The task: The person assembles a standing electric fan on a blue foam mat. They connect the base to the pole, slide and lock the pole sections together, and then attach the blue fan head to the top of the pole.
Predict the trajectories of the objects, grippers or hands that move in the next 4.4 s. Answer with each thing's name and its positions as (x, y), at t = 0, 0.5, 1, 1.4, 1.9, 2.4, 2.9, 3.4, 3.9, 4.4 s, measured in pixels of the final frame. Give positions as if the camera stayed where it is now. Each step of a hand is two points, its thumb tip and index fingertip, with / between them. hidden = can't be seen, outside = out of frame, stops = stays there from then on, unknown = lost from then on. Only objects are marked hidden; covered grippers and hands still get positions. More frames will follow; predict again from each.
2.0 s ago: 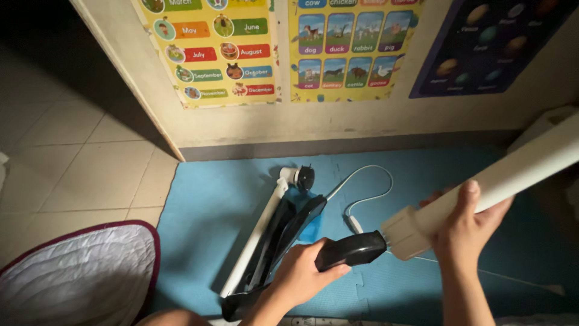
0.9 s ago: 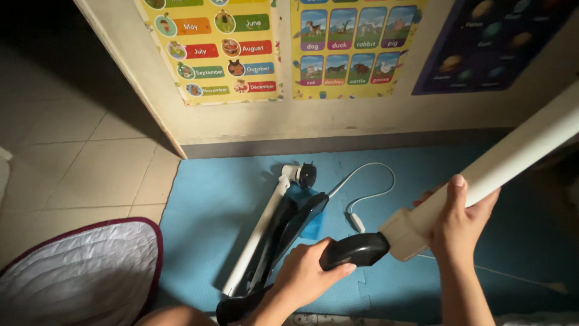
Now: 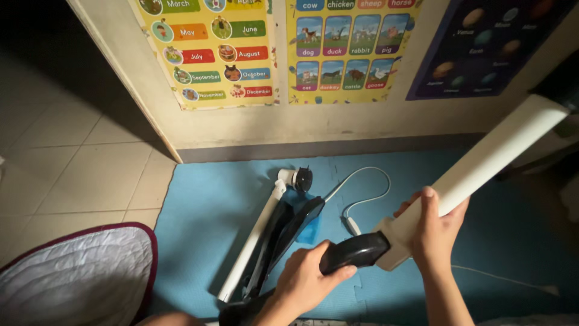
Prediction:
thick white pole with black collar: (484, 161) (478, 154) (471, 161) (465, 168) (476, 180) (467, 166) (460, 161) stops
curved black fan leg: (306, 273) (312, 275) (364, 269) (375, 272) (385, 273) (399, 271) (395, 272) (396, 274) (396, 273) (386, 273)
curved black fan leg: (266, 245) (266, 245) (266, 245) (266, 245) (262, 241) (272, 232) (269, 252) (270, 253) (269, 256) (273, 249)
left hand: (354, 271)/(335, 261) (357, 272)/(339, 263) (383, 288)/(366, 244) (348, 253)/(344, 239) (273, 242)/(257, 232) (300, 241)/(280, 221) (305, 259)/(297, 232) (305, 259)/(292, 240) (309, 260)/(290, 248) (321, 255)/(314, 231)
right hand: (427, 188)/(441, 186) (410, 194)/(433, 186) (383, 196)/(403, 181) (380, 202)/(391, 188) (399, 206)/(412, 182) (397, 204)/(393, 188) (394, 201)/(388, 188) (392, 204)/(386, 192) (389, 199)/(384, 191) (375, 202)/(373, 196)

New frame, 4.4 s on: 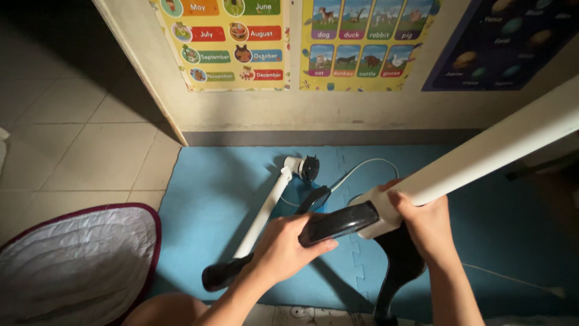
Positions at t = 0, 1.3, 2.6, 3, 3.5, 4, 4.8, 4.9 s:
thick white pole with black collar: (484, 156) (476, 131) (487, 153) (476, 159) (473, 150) (463, 145) (457, 145) (457, 145)
curved black fan leg: (401, 269) hidden hidden (373, 172) (369, 166) (356, 169) (350, 172) (350, 172)
curved black fan leg: (289, 240) (360, 265) (374, 265) (381, 266) (396, 266) (391, 269) stops
curved black fan leg: (312, 201) (294, 229) (283, 216) (275, 220) (279, 228) (278, 243) (275, 246) (273, 246)
left hand: (334, 248)/(327, 223) (310, 226)/(303, 215) (300, 226)/(291, 214) (290, 230)/(283, 215) (296, 238)/(291, 214) (310, 247)/(295, 225) (308, 249)/(295, 231) (308, 250)/(294, 230)
right hand: (392, 196)/(389, 190) (380, 186)/(405, 174) (399, 191)/(398, 176) (411, 190)/(414, 175) (407, 178)/(435, 159) (390, 181)/(412, 165) (381, 187)/(404, 168) (380, 187)/(402, 168)

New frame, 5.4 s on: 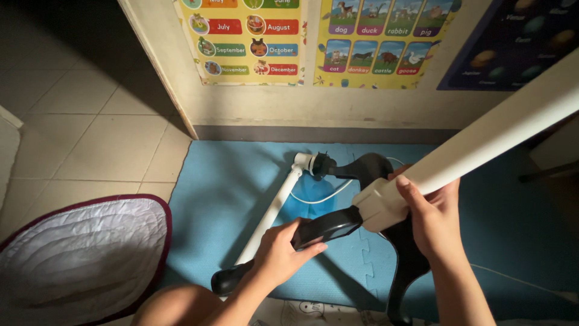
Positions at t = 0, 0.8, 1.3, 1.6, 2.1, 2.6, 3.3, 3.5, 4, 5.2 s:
thick white pole with black collar: (478, 140) (473, 143) (475, 140) (474, 142) (471, 144) (464, 143) (495, 182) (495, 181) (501, 183) (494, 143)
curved black fan leg: (365, 168) (358, 171) (359, 171) (357, 171) (358, 171) (361, 170) (366, 179) (366, 178) (370, 178) (407, 180)
curved black fan leg: (409, 264) (403, 267) (404, 268) (403, 269) (404, 269) (410, 265) (402, 273) (401, 271) (403, 273) (445, 255)
curved black fan leg: (289, 243) (289, 247) (290, 246) (289, 247) (290, 246) (297, 239) (297, 250) (297, 249) (304, 245) (343, 229)
left hand: (326, 246)/(316, 227) (327, 252)/(324, 224) (327, 251)/(325, 225) (327, 252)/(324, 223) (328, 251)/(326, 224) (331, 248)/(329, 228) (343, 253)/(338, 224) (344, 251)/(339, 223) (351, 248)/(347, 222) (376, 239)/(374, 215)
right hand: (400, 181)/(420, 165) (390, 183)/(407, 173) (386, 186)/(403, 174) (385, 186)/(399, 175) (384, 187)/(401, 174) (394, 185)/(411, 171) (426, 192)/(430, 184) (430, 192)/(436, 184) (429, 193)/(433, 185) (434, 176)/(453, 164)

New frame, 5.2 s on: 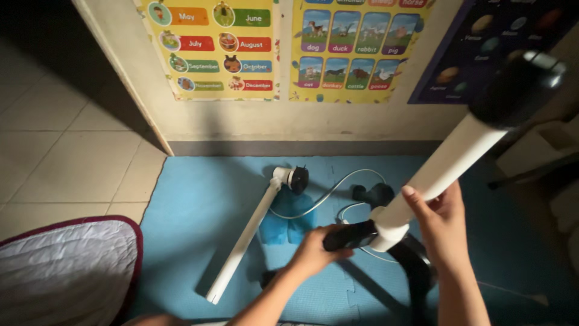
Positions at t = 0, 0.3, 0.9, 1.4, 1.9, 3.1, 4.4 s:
thick white pole with black collar: (457, 156) (417, 162) (383, 165) (390, 161) (384, 163) (395, 166) (386, 171)
curved black fan leg: (378, 195) (365, 193) (344, 188) hidden hidden hidden hidden
curved black fan leg: (418, 270) (400, 269) (381, 268) (386, 281) (383, 281) (412, 279) (396, 273)
curved black fan leg: (318, 246) (308, 241) (297, 233) (288, 242) (292, 240) hidden (311, 271)
left hand: (353, 255)/(350, 230) (331, 251)/(327, 230) (339, 223)/(325, 187) (388, 205)/(372, 173) (386, 204)/(368, 174) (415, 189)/(400, 141) (236, 266)/(232, 250)
right hand: (403, 190)/(421, 177) (377, 199)/(391, 177) (369, 236)/(379, 210) (357, 245)/(372, 241) (355, 246)/(371, 243) (409, 106)/(464, 49) (394, 120)/(455, 53)

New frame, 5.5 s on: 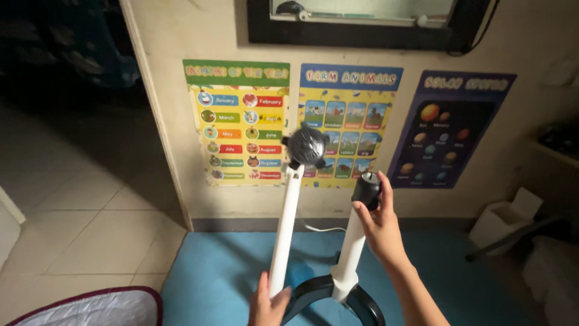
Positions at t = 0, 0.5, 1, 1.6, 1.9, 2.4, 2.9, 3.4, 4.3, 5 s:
white pole with fan motor head: (287, 222) (303, 185) (367, 190) (347, 197) (340, 209) (392, 134) (409, 59) (394, 37) (401, 58) (412, 64)
left hand: (286, 287)/(269, 268) (310, 243)/(300, 235) (334, 236)/(321, 222) (325, 241)/(312, 228) (320, 248)/(305, 241) (368, 198)/(358, 188) (415, 112)/(401, 113) (407, 104)/(393, 108) (401, 94)/(395, 97) (415, 109)/(396, 106)
right hand: (356, 204)/(380, 174) (356, 205)/(384, 173) (358, 205)/(377, 178) (358, 206)/(381, 175) (359, 203)/(382, 173) (361, 204)/(376, 171) (372, 192)/(365, 177) stops

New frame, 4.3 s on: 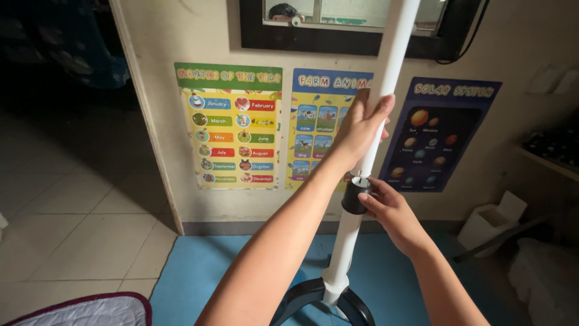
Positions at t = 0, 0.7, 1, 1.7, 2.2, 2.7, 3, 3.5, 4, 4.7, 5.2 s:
thick white pole with black collar: (346, 238) (346, 241) (346, 241) (344, 240) (346, 241) (347, 246) (345, 243) (339, 238) (338, 235) stops
curved black fan leg: hidden hidden hidden (324, 261) (324, 261) hidden hidden hidden (349, 264) stops
curved black fan leg: (358, 311) (358, 311) (358, 311) (358, 311) (358, 311) (358, 311) (358, 311) (345, 308) (334, 301) stops
curved black fan leg: (299, 295) (299, 295) (299, 295) (299, 295) (299, 295) (299, 295) (299, 295) (300, 282) (303, 272) (301, 277) (301, 279)
white pole with fan motor head: (391, 63) (402, 69) (400, 69) (394, 71) (390, 73) (395, 74) (399, 67) (401, 57) (384, 58) stops
left hand: (390, 99)/(384, 102) (404, 113)/(385, 110) (403, 113)/(383, 109) (400, 116)/(379, 104) (394, 129)/(387, 105) (390, 122)/(379, 106) (393, 122)/(380, 106) (404, 102)/(387, 83) (394, 113)/(374, 104) (394, 111)/(371, 100) (391, 114)/(370, 106)
right hand: (362, 193)/(359, 181) (361, 194)/(358, 182) (361, 194)/(357, 182) (344, 192)/(352, 173) (342, 192)/(349, 178) (346, 193)/(352, 172) (359, 184)/(354, 167) (347, 201)/(348, 179) (344, 197)/(351, 185) (342, 198)/(345, 184) (341, 198)/(345, 183)

